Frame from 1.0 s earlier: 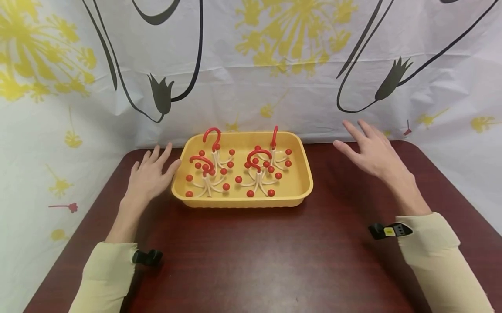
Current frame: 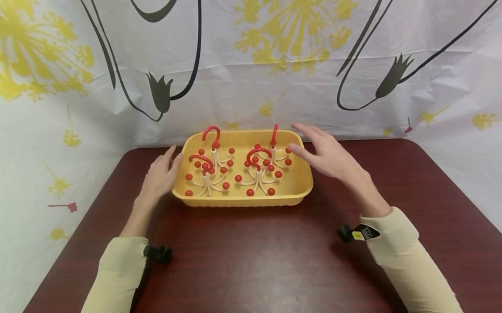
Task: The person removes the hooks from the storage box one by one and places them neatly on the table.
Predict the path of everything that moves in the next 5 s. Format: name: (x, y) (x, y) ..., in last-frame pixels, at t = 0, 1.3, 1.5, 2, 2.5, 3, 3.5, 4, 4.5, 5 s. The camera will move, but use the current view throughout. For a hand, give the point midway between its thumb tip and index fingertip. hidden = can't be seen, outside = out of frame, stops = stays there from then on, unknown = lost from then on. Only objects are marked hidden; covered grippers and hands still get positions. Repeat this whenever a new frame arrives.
yellow plastic storage box: (242, 169) (253, 168) (256, 168) stops
red and cream multi-prong hook: (259, 175) (266, 175) (269, 173) (273, 167) (285, 158) (301, 153) (317, 149) (326, 146) (339, 143) (343, 146)
red and cream multi-prong hook: (273, 150) (283, 150) stops
red and cream multi-prong hook: (206, 177) (216, 177) stops
red and cream multi-prong hook: (216, 151) (224, 152) stops
left hand: (182, 150) (195, 158) (197, 158) stops
right hand: (295, 136) (274, 154) (276, 152) (284, 142) (298, 132) (315, 125) (333, 119) (345, 116) (361, 114) (363, 119)

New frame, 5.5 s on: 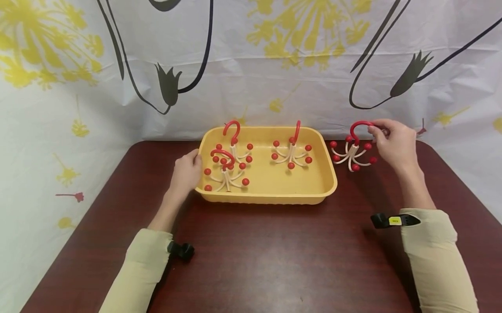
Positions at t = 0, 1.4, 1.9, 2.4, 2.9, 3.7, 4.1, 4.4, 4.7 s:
right hand: (374, 125) (379, 121) (368, 119) (340, 122) (313, 128) (300, 135) (306, 136) (308, 135) (312, 129)

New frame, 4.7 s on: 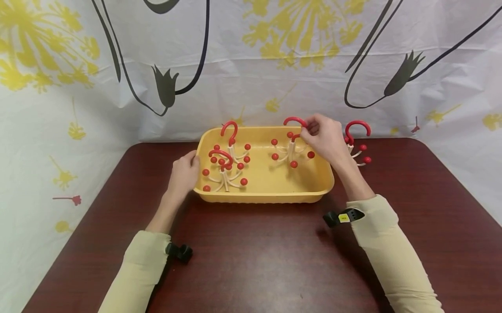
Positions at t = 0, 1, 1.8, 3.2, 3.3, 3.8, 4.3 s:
red and cream multi-prong hook: (292, 144) (339, 126) (396, 116) (403, 142) (402, 144) (398, 148) (398, 148)
right hand: (308, 128) (365, 100) (433, 86) (432, 122) (430, 124) (431, 133) (434, 132)

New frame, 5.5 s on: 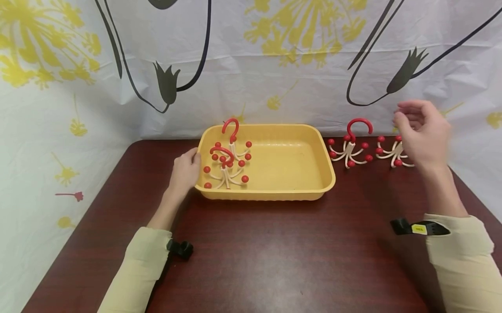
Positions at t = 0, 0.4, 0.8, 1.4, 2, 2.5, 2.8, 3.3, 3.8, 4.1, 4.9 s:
red and cream multi-prong hook: (225, 170) (225, 170) (225, 170) (225, 170) (225, 170) (225, 171) (225, 172) (224, 168) (231, 157) (245, 149) (296, 142)
right hand: (402, 109) (372, 112) (341, 116) (298, 124) (253, 141) (232, 154) (231, 154) (231, 149) (243, 133) (259, 123) (318, 109)

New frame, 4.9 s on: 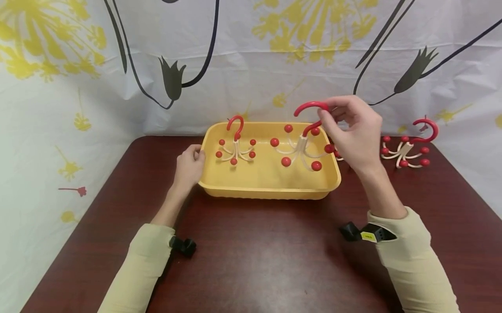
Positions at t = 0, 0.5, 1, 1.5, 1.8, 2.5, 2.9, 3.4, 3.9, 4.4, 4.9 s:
red and cream multi-prong hook: (302, 141) (340, 139) (366, 142) (399, 150) (412, 154) (436, 170) (436, 178) (433, 181) stops
right hand: (327, 108) (372, 101) (403, 107) (436, 115) (451, 121) (474, 143) (475, 154) (472, 161) (476, 157) (466, 145) (434, 137)

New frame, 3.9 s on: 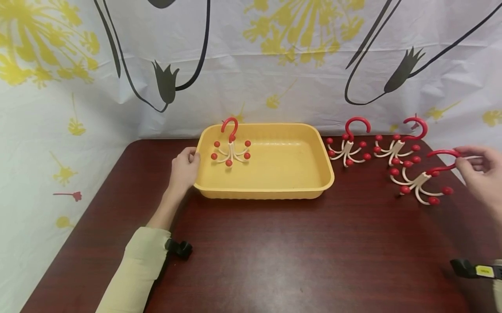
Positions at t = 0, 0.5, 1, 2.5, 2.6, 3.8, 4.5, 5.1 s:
right hand: (463, 153) (453, 142) (422, 135) (317, 124) (309, 125) (246, 126) (236, 123) (239, 129)

